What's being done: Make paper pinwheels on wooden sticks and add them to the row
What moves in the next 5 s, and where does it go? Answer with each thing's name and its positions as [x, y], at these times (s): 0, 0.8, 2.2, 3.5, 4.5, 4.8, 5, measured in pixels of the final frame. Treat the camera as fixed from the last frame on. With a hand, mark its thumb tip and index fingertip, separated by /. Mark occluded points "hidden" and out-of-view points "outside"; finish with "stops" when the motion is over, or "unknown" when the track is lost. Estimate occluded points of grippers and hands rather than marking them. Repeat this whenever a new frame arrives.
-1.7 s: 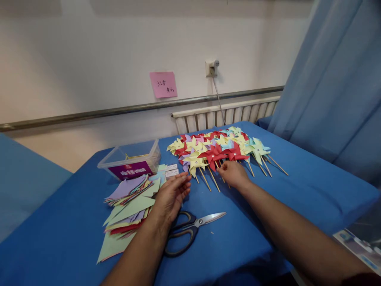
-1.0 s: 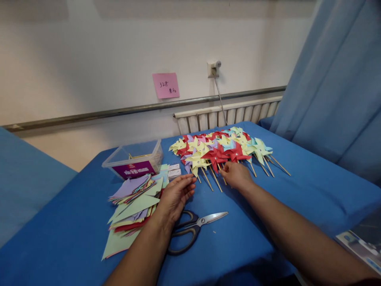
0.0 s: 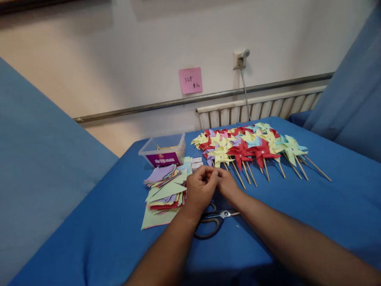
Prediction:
purple paper square folded into a pinwheel: [160, 174] [165, 170] [214, 148] [211, 156] [204, 162] [207, 164] [209, 163]
left hand: [218, 173]/[217, 175] [168, 179]/[165, 181] [207, 157]/[203, 156] [209, 162]/[206, 158] [205, 162]/[203, 158] [209, 162]/[208, 160] [211, 164]/[210, 162]
right hand: [207, 173]/[209, 178] [206, 183]/[208, 189] [232, 144]/[217, 160] [219, 160]/[218, 165] [212, 173]/[210, 173] [214, 170]/[216, 173] [215, 168]/[218, 172]

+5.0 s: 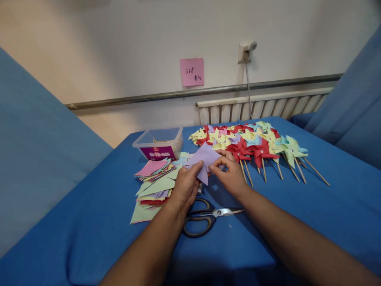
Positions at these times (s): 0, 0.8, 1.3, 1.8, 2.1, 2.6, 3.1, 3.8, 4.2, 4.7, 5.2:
purple paper square folded into a pinwheel: [204, 160] [206, 161] [206, 161] [205, 162] [212, 170] [210, 174] [212, 159] [200, 159] [201, 159] stops
left hand: [206, 162]/[206, 160] [211, 166]/[210, 161] [213, 166]/[210, 160] [211, 167]/[209, 165] [211, 173]/[210, 170] [210, 179]/[207, 170] [212, 167]/[207, 167] [200, 163]/[198, 156] [204, 164]/[199, 167] [209, 165]/[202, 168] [210, 166]/[204, 170]
right hand: [210, 166]/[213, 170] [211, 165]/[215, 170] [212, 165]/[214, 171] [213, 163]/[216, 160] [220, 155]/[223, 149] [211, 178]/[210, 167] [214, 162]/[218, 156] [214, 175]/[203, 163] [208, 171]/[208, 173] [212, 169]/[214, 173] [213, 169]/[215, 173]

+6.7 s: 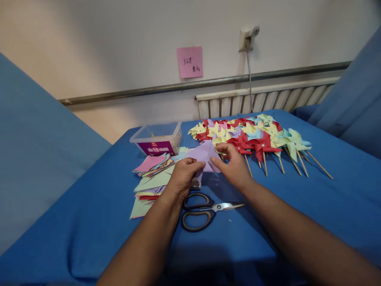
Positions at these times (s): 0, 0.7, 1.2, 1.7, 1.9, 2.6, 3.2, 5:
purple paper square folded into a pinwheel: [204, 156] [211, 162] [210, 159] [200, 156] [202, 156] [205, 158] [204, 161] [209, 160]
left hand: [207, 164]/[200, 167] [209, 166]/[205, 164] [211, 163]/[206, 164] [197, 158]/[195, 151] [202, 159]/[200, 153] [208, 161]/[205, 159] [210, 163]/[205, 161] [210, 162]/[209, 161]
right hand: [212, 158]/[216, 150] [209, 163]/[213, 155] [209, 159]/[215, 153] [211, 172]/[200, 161] [205, 169]/[203, 169] [210, 163]/[213, 168] [210, 162]/[213, 167] [212, 158]/[216, 149]

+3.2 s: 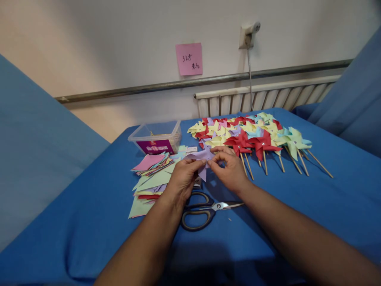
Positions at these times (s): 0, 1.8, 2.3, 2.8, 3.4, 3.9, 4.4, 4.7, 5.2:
purple paper square folded into a pinwheel: [204, 160] [208, 159] [200, 156] [203, 157] [204, 157] [204, 158] [209, 159] [203, 157] [179, 146]
left hand: [209, 162]/[205, 160] [210, 161]/[208, 160] [202, 158]/[199, 153] [207, 160]/[205, 158] [208, 160]/[206, 157] [206, 162]/[205, 161] [213, 164]/[210, 161] [205, 160]/[202, 156] [183, 149]/[179, 148]
right hand: [210, 162]/[212, 166] [212, 157]/[216, 148] [205, 168]/[204, 166] [209, 162]/[212, 167] [209, 161]/[212, 167] [210, 158]/[215, 161] [207, 162]/[213, 153] [213, 153]/[215, 152] [198, 190]/[193, 183]

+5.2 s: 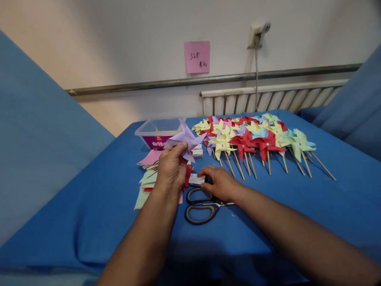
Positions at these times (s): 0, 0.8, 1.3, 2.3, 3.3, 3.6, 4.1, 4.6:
purple paper square folded into a pinwheel: [187, 141] [176, 138] [174, 138] [182, 140] [186, 140] stops
small box of metal tacks: [198, 153] [198, 153] [193, 155] [195, 169] [195, 169] [194, 172] [197, 171] [197, 170]
left hand: [191, 144]/[186, 143] [178, 140]/[172, 138] [178, 141]/[173, 139] [185, 142]/[181, 140] [189, 144]/[184, 141] stops
right hand: [202, 185]/[197, 178] [200, 163]/[197, 157] [198, 157]/[196, 153] [201, 168]/[199, 170] [202, 172]/[198, 168] [202, 171]/[197, 167] [201, 160]/[197, 158] [199, 163]/[199, 162]

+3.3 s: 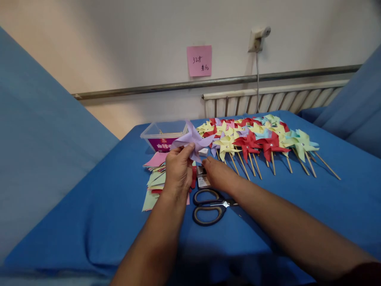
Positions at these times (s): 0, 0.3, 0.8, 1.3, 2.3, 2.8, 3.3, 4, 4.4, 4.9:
right hand: [207, 172]/[203, 169] [207, 171]/[202, 167] [206, 161]/[202, 159] [204, 164]/[204, 163] [209, 166]/[206, 162] [209, 166]/[207, 164] [204, 162]/[206, 163] [201, 167]/[201, 168] [207, 163]/[205, 164] [207, 182]/[206, 183]

